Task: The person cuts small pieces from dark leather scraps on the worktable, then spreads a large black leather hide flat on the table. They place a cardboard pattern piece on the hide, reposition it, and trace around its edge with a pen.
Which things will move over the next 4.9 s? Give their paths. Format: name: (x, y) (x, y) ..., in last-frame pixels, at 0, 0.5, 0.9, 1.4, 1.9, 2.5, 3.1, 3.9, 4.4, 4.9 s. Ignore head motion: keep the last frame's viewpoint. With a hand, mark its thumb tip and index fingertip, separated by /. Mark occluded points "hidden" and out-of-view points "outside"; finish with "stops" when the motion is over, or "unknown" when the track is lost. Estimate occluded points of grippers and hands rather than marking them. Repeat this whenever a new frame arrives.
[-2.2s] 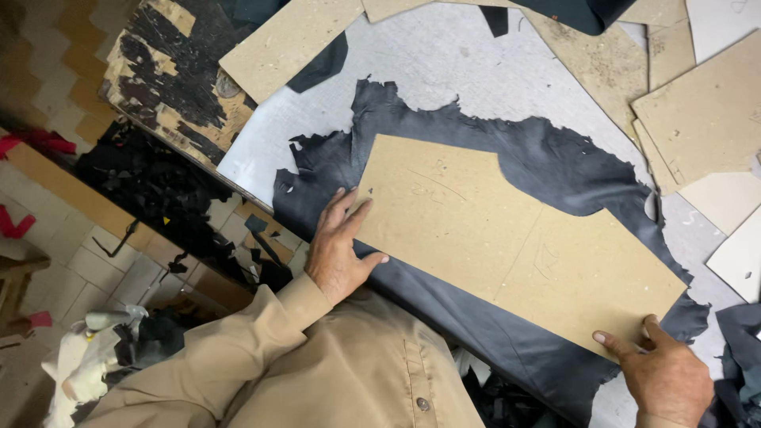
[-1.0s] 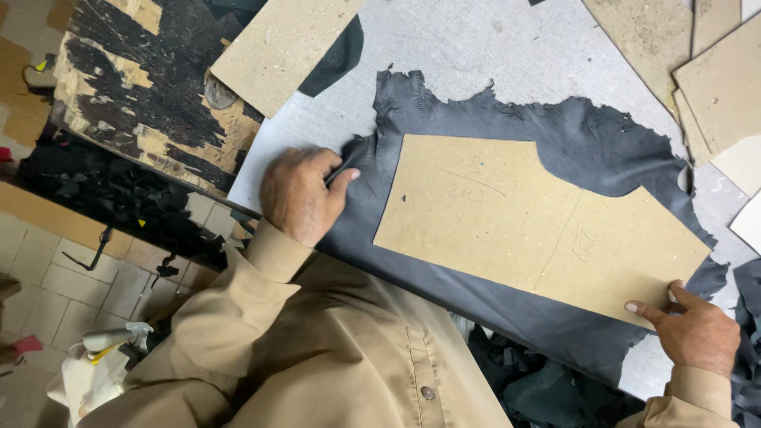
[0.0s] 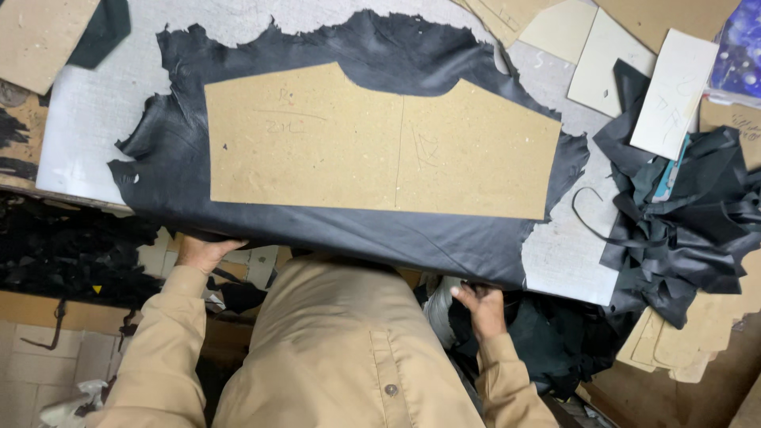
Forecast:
large black leather hide: (357, 232) (340, 246) (337, 273) (350, 299) (352, 296) (336, 285) (337, 312) (333, 266) (387, 235) (387, 235)
left hand: (255, 234)/(240, 209) (233, 318)/(232, 307) (187, 368)/(196, 356) (165, 385)/(187, 360) (169, 391)/(183, 355) (159, 389)/(182, 366) (148, 392)/(167, 380) (179, 352)/(181, 336) (378, 306)/(382, 268) (421, 316)/(445, 276)
right hand: (448, 286)/(471, 258) (422, 317)/(434, 299) (451, 409)/(457, 378) outside/(493, 407) (479, 421)/(482, 396) outside/(451, 426) outside outside/(457, 419) (524, 315)/(535, 315) (528, 282)/(538, 284)

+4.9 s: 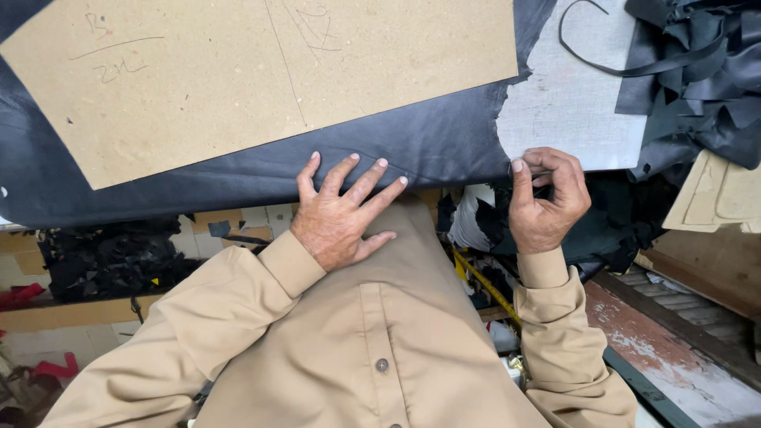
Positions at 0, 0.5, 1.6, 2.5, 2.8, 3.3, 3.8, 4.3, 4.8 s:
large cardboard pattern piece: (262, 69) (262, 69) (255, 57) (252, 52) (257, 45) (266, 63) (269, 55) (268, 41) (232, 71)
large black leather hide: (309, 160) (309, 160) (309, 160) (413, 123) (388, 87) stops
left hand: (394, 237)/(405, 184) (347, 182)/(344, 155) (425, 82)/outside (460, 96)/outside (389, 66)/outside (182, 180)/(104, 120) (191, 172)/(106, 94) (225, 166)/(106, 78) (210, 167)/(102, 83)
right hand: (516, 160)/(529, 158) (548, 134)/(564, 122) (518, 66)/(535, 63) (527, 77)/(553, 68) (507, 70)/(527, 27) (483, 78)/(496, 32) (481, 72)/(496, 27) (492, 58)/(513, 22) (321, 178)/(315, 155)

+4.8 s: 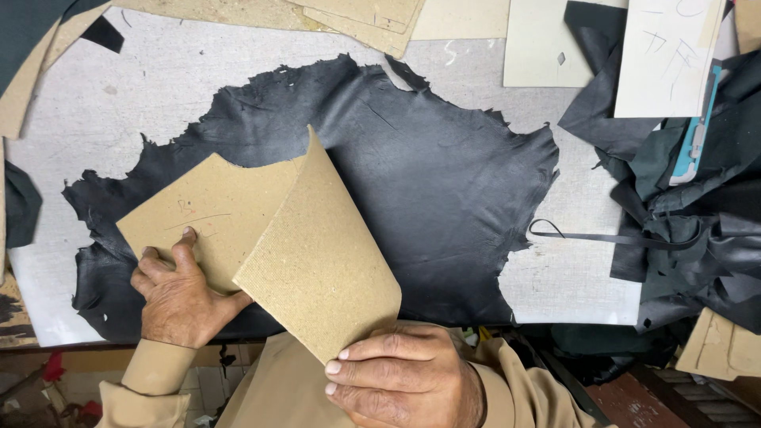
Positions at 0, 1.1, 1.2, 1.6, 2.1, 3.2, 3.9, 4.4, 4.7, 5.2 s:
large cardboard pattern piece: (279, 238) (310, 210) (311, 211) (293, 216) stops
teal utility knife: (696, 131) (696, 131) (696, 131) (696, 131) (713, 98) (385, 105) (512, 132) (522, 229) (577, 290) (513, 315)
left hand: (256, 297)/(183, 235) (247, 307)/(170, 246) (250, 305)/(176, 242) (417, 247)/(429, 181) (446, 243)/(491, 146) (453, 235)/(435, 158) (451, 237)/(471, 135) (450, 240)/(479, 128) (452, 240)/(479, 124) (329, 258)/(346, 197)
right hand: (336, 406)/(332, 394) (554, 250)/(522, 215) (553, 250)/(522, 217) (549, 247)/(518, 211) (688, 130)/(724, 99) (390, 106)/(371, 93) (518, 149)/(525, 118) (520, 224)/(518, 202) (560, 278)/(537, 251) (523, 329)/(479, 309)

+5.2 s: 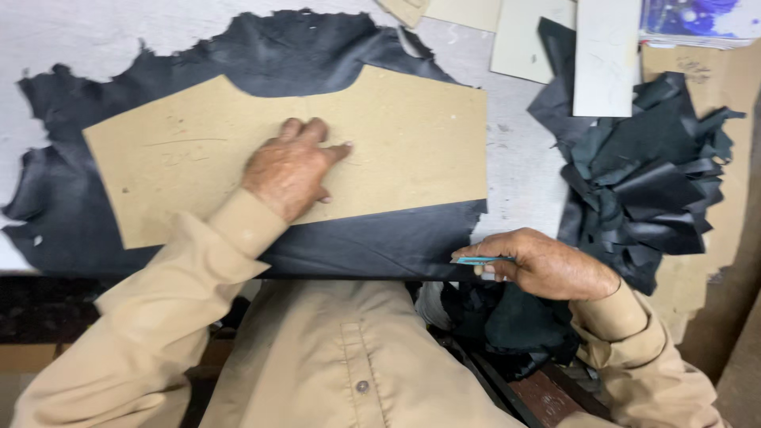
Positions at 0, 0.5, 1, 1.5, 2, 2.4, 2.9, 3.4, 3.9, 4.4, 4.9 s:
teal utility knife: (482, 259) (185, 261) (163, 250) (459, 210) (468, 98) (140, 105) (222, 79) (256, 93) (307, 97) (388, 74) (392, 43)
left hand: (317, 203)/(343, 146) (129, 224)/(190, 162) (148, 193)/(213, 149) (131, 234)/(196, 167) (178, 182)/(159, 139) (216, 165)/(150, 132) (212, 162)/(150, 132) (215, 159)/(160, 114) (217, 161)/(155, 115) (216, 164)/(157, 119) (211, 163)/(159, 127)
right hand: (488, 272)/(453, 255) (187, 267)/(148, 260) (165, 265)/(130, 246) (466, 213)/(440, 203) (457, 117)/(445, 96) (143, 107)/(118, 102) (218, 91)/(190, 83) (259, 100)/(244, 80) (304, 100)/(293, 96) (403, 77)/(369, 74) (413, 32)/(383, 33)

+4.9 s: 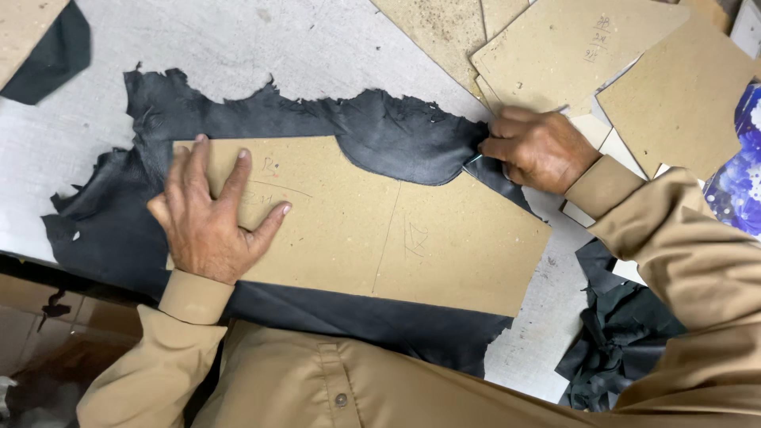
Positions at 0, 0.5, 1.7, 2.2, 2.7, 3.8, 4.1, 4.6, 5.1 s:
large cardboard pattern piece: (363, 232) (363, 232) (363, 232) (380, 229) (382, 212) hidden hidden hidden hidden
large black leather hide: (351, 319) (351, 319) (351, 319) (351, 319) (351, 319) (351, 319) (322, 312) (320, 312) (272, 315)
teal utility knife: (485, 155) (259, 180) outside (254, 6) stops
shaped black leather panel: hidden hidden hidden hidden hidden (365, 219) (384, 216) (434, 232) (320, 196)
left hand: (284, 210)/(249, 162) (295, 263)/(270, 233) (293, 268)/(268, 239) (266, 259)/(194, 215) (131, 188)/(150, 171) (207, 223)/(193, 178) (244, 276)/(242, 238) (258, 273)/(262, 242) (263, 257)/(242, 165)
right hand: (514, 162)/(486, 150) (258, 187)/(213, 202) (202, 37)/(153, 19) (477, 269)/(516, 247) (484, 256)/(528, 241) (506, 253)/(541, 257) (543, 264)/(550, 271) (520, 270)/(540, 255) (403, 284)/(399, 263)

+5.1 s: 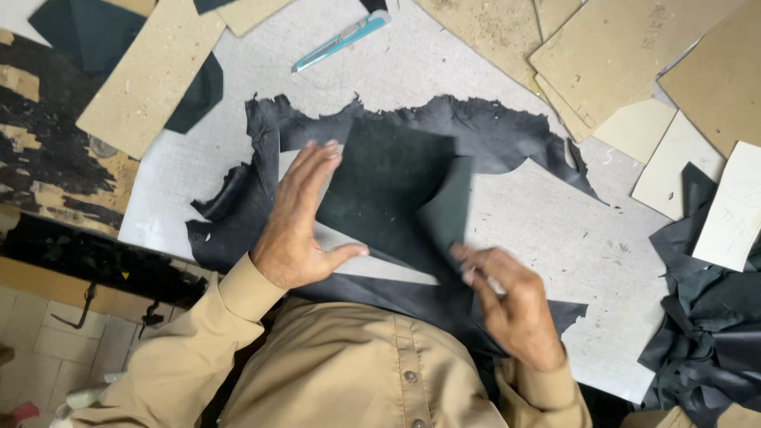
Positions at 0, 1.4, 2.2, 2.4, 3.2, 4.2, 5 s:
large black leather hide: (375, 295) (375, 295) (375, 295) (377, 302) (357, 275) (380, 286) (380, 286)
teal utility knife: (341, 42) (341, 42) (341, 42) (341, 42) (272, 156) (511, 167) (687, 319)
shaped black leather panel: (398, 196) outside hidden hidden hidden hidden hidden
ragged black leather offcut strip: hidden hidden hidden hidden (412, 138) (475, 143) outside
left hand: (360, 248)/(348, 169) outside (229, 209)/(200, 189) (228, 186)/(208, 179) (218, 190)/(209, 176) (347, 146)/(352, 132) (440, 253)/(462, 212)
right hand: (479, 272)/(474, 252) (511, 173)/(524, 151) (629, 231)/(651, 212) (481, 163)/(487, 135) (255, 166)/(231, 144) (494, 173)/(502, 170) (707, 305)/(729, 299)

